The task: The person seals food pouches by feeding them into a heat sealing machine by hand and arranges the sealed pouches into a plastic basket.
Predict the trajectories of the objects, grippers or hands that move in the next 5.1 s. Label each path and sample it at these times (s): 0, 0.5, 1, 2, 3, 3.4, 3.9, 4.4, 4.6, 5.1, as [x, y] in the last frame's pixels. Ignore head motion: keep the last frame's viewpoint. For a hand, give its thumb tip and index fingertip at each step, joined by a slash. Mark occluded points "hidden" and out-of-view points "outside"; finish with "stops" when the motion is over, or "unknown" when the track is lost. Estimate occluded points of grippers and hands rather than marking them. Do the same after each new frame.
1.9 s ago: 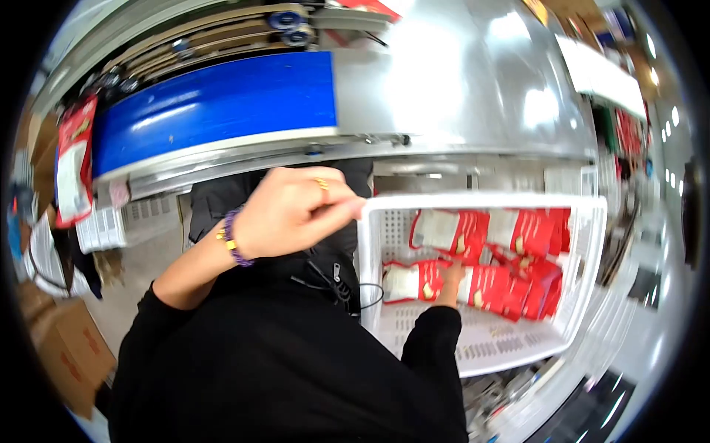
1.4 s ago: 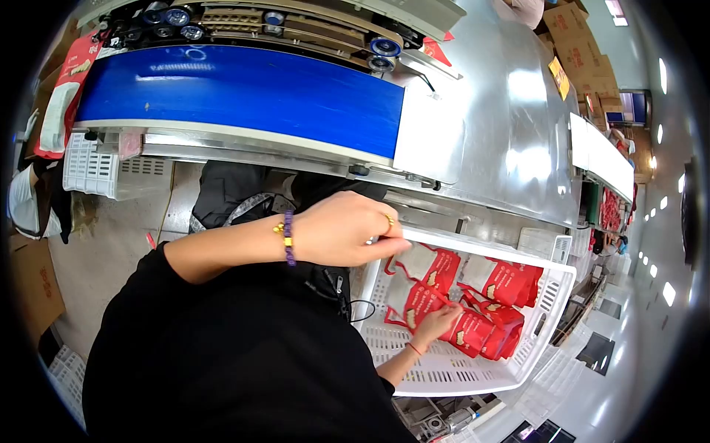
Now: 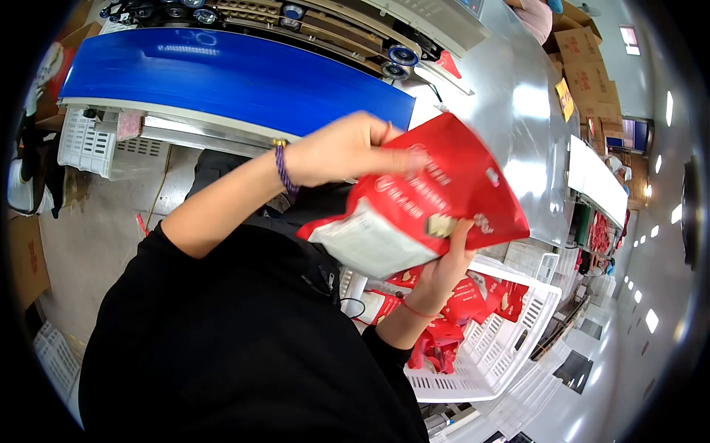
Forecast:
red snack pouch: [416, 199] [426, 157] [399, 138] [375, 191] [375, 191] [375, 191] hidden hidden hidden hidden
red snack pouch: [475, 297] [475, 297] [475, 297] [475, 297] [437, 302] [389, 247] [417, 203] [434, 159] [419, 149] [325, 111]
left hand: [424, 161]/[410, 170] [412, 85]/[405, 94] [358, 47]/[347, 66] [405, 233]/[386, 247] [398, 305]/[430, 270] [358, 227]/[379, 210] [391, 177]/[394, 174] [423, 89]/[418, 101] [403, 66]/[396, 76] [288, 48]/[286, 70]
right hand: [462, 215]/[467, 202] [484, 152]/[486, 156] [463, 115]/[475, 131] [433, 332]/[432, 343] [453, 325]/[476, 332] [393, 250]/[418, 239] [456, 241]/[474, 224] [487, 151]/[490, 154] [477, 133]/[483, 143] [419, 91]/[425, 94]

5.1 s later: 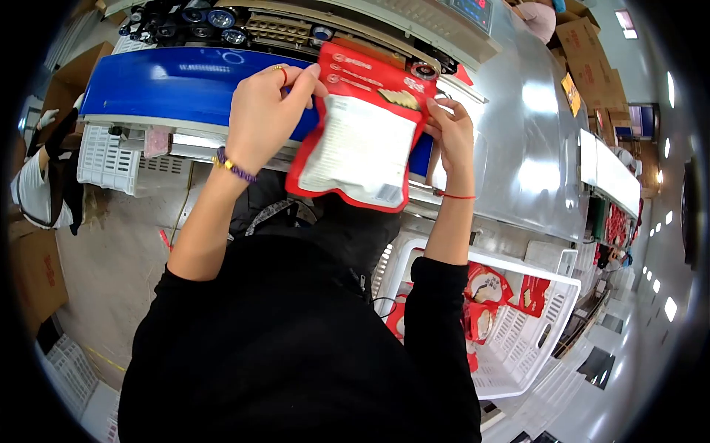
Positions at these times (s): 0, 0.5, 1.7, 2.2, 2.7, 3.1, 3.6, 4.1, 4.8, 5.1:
red snack pouch: [361, 127] [375, 149] [375, 149] [375, 149] hidden hidden hidden hidden hidden hidden
red snack pouch: [446, 324] [446, 324] [466, 272] [459, 208] [450, 162] [408, 142] [415, 157] stops
red snack pouch: [479, 322] [479, 322] [479, 322] [479, 322] [479, 322] [479, 322] [479, 322] [485, 321] [469, 322] [439, 306]
left hand: [319, 70]/[317, 90] [447, 196]/[435, 209] [429, 255]/[445, 241] [449, 167]/[405, 174] [431, 95]/[426, 102] [368, 73]/[360, 88] [418, 185]/[413, 198] [451, 238]/[445, 249] [449, 277]/[476, 253] [386, 310]/[428, 286]
right hand: [436, 101]/[440, 103] [430, 301]/[419, 299] [461, 288]/[490, 268] [503, 218]/[506, 209] [497, 143]/[504, 153] [463, 112]/[474, 129] [498, 221]/[479, 222] [477, 319]/[470, 309] [493, 352]/[494, 360] [439, 344]/[452, 345]

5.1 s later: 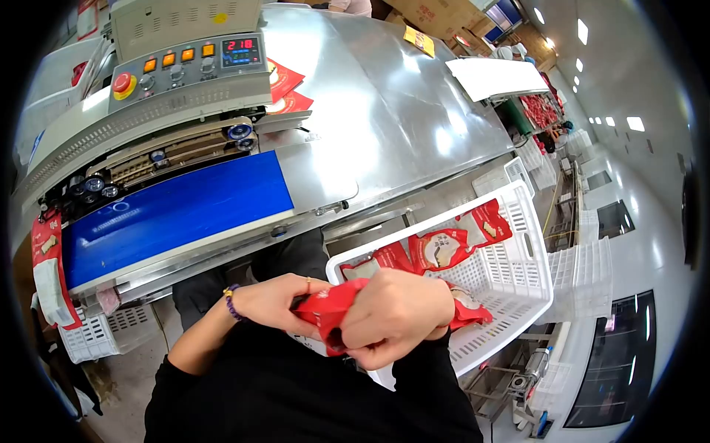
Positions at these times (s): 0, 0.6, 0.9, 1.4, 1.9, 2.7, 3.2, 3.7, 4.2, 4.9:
red snack pouch: [331, 310] [288, 246] [294, 235] [315, 190] [311, 181] [59, 292] [59, 292] [59, 292] [59, 292] hidden
red snack pouch: [468, 308] [468, 308] [468, 308] [468, 308] [468, 308] [468, 308] [468, 308] [466, 288] [337, 272] [294, 188]
left hand: [317, 336]/[343, 294] [258, 250]/[261, 231] [253, 236]/[257, 223] [272, 157]/[277, 163] [249, 141]/[251, 149] [167, 211]/[180, 232] [324, 261]/[323, 226] [297, 261]/[304, 256] [304, 282]/[301, 242] [255, 158]/[255, 166]
right hand: [359, 341]/[375, 335] [305, 263]/[310, 225] [316, 240]/[323, 211] [365, 162]/[351, 164] [337, 139]/[339, 142] [330, 198]/[325, 202] [434, 285]/[427, 287] [459, 280]/[450, 284] [413, 259]/[400, 228] [341, 154]/[336, 158]

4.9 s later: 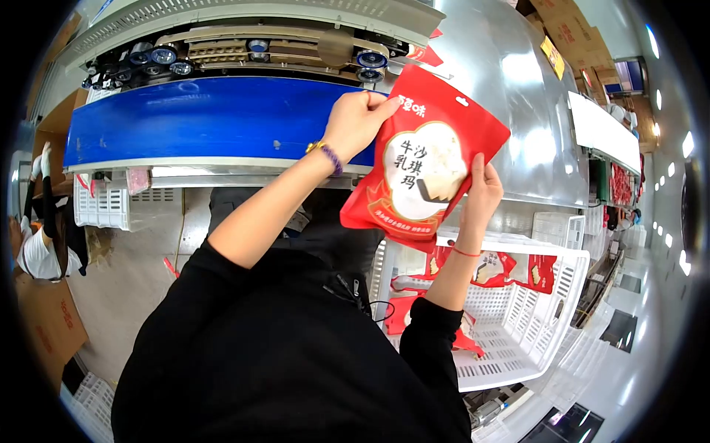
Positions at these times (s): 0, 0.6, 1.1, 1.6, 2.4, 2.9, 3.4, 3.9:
red snack pouch: [427, 161] [381, 140] [268, 127] [268, 127] [268, 127] [268, 127] hidden hidden
red snack pouch: [463, 334] [463, 334] [463, 334] [463, 334] [471, 278] [390, 220] [430, 171] [408, 147]
left hand: [396, 103]/[389, 110] [332, 68]/[331, 79] [284, 180]/[292, 178] [387, 258]/[383, 255] [387, 266]/[414, 192] [369, 207]/[376, 180] [415, 126]/[406, 131] [372, 78]/[364, 90]
right hand: [479, 152]/[470, 152] [439, 101]/[432, 106] [384, 106]/[370, 115] [454, 320]/[437, 316] [513, 304]/[526, 279] [427, 213]/[448, 190] [480, 168]/[475, 162] [467, 113]/[477, 122]

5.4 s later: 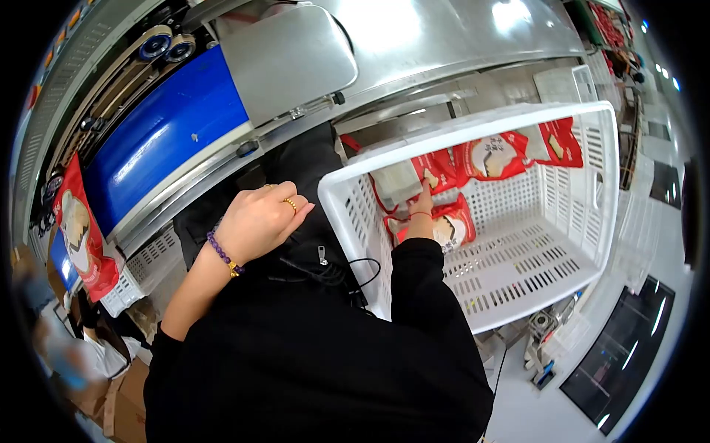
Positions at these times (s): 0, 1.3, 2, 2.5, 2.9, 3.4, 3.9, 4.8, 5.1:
red snack pouch: [408, 179] [112, 277] [195, 130] [223, 90] [154, 142] [85, 228] stops
red snack pouch: [551, 144] [551, 144] [551, 144] [551, 144] [551, 144] [551, 144] [551, 144] [319, 198] [275, 195]
left hand: [305, 206]/[297, 207] [137, 252]/[127, 225] [191, 101]/[190, 104] [182, 43]/[187, 58] [115, 107]/[133, 116] [184, 252]/[195, 252] [306, 218]/[309, 222] [195, 238]/[186, 219] [139, 238]/[131, 221]
right hand: [426, 173]/[421, 181] [230, 199]/[237, 172] [340, 58]/[343, 41] [306, 2]/outside [225, 26]/[252, 17] [382, 124]/[368, 143] [433, 176]/[425, 177] [382, 419]/[321, 407] [210, 244]/[218, 187]

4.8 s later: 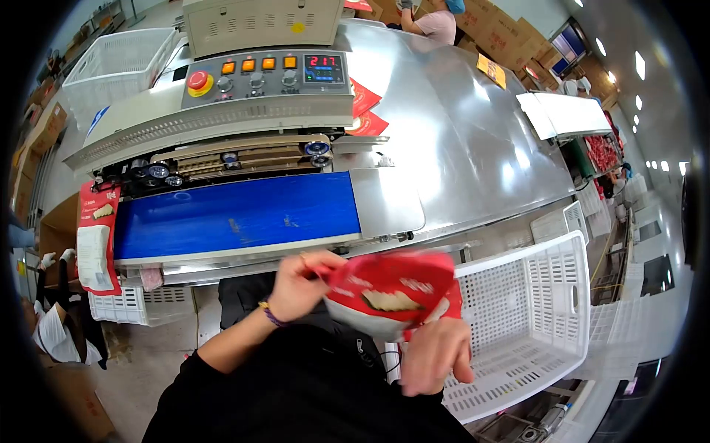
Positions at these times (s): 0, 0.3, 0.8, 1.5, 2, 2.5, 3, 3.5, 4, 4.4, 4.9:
red snack pouch: [388, 293] [351, 286] [378, 221] [352, 210] [263, 217] [281, 223] [281, 223] [281, 223] [281, 223] hidden hidden
red snack pouch: [419, 308] [419, 308] [419, 308] [419, 308] [423, 308] [426, 308] [422, 302] [469, 304] [376, 221] [377, 209] [339, 211]
left hand: [346, 281]/[349, 267] [313, 263]/[318, 250] [340, 187]/[338, 198] [303, 158]/[307, 171] [214, 204]/[227, 216] [384, 286]/[384, 295] [392, 289]/[390, 298] [420, 305]/[436, 265] [330, 189]/[330, 197] [322, 159]/[326, 170] [253, 181]/[260, 184]
right hand: [474, 359]/[444, 356] [360, 286]/[376, 256] [418, 204]/[416, 205] [392, 162]/[405, 169] [330, 170]/[346, 177] [447, 306]/[442, 308] [441, 300]/[443, 298] [495, 308]/[503, 300] [428, 205]/[426, 200] [410, 163]/[423, 166] [388, 160]/[394, 163]

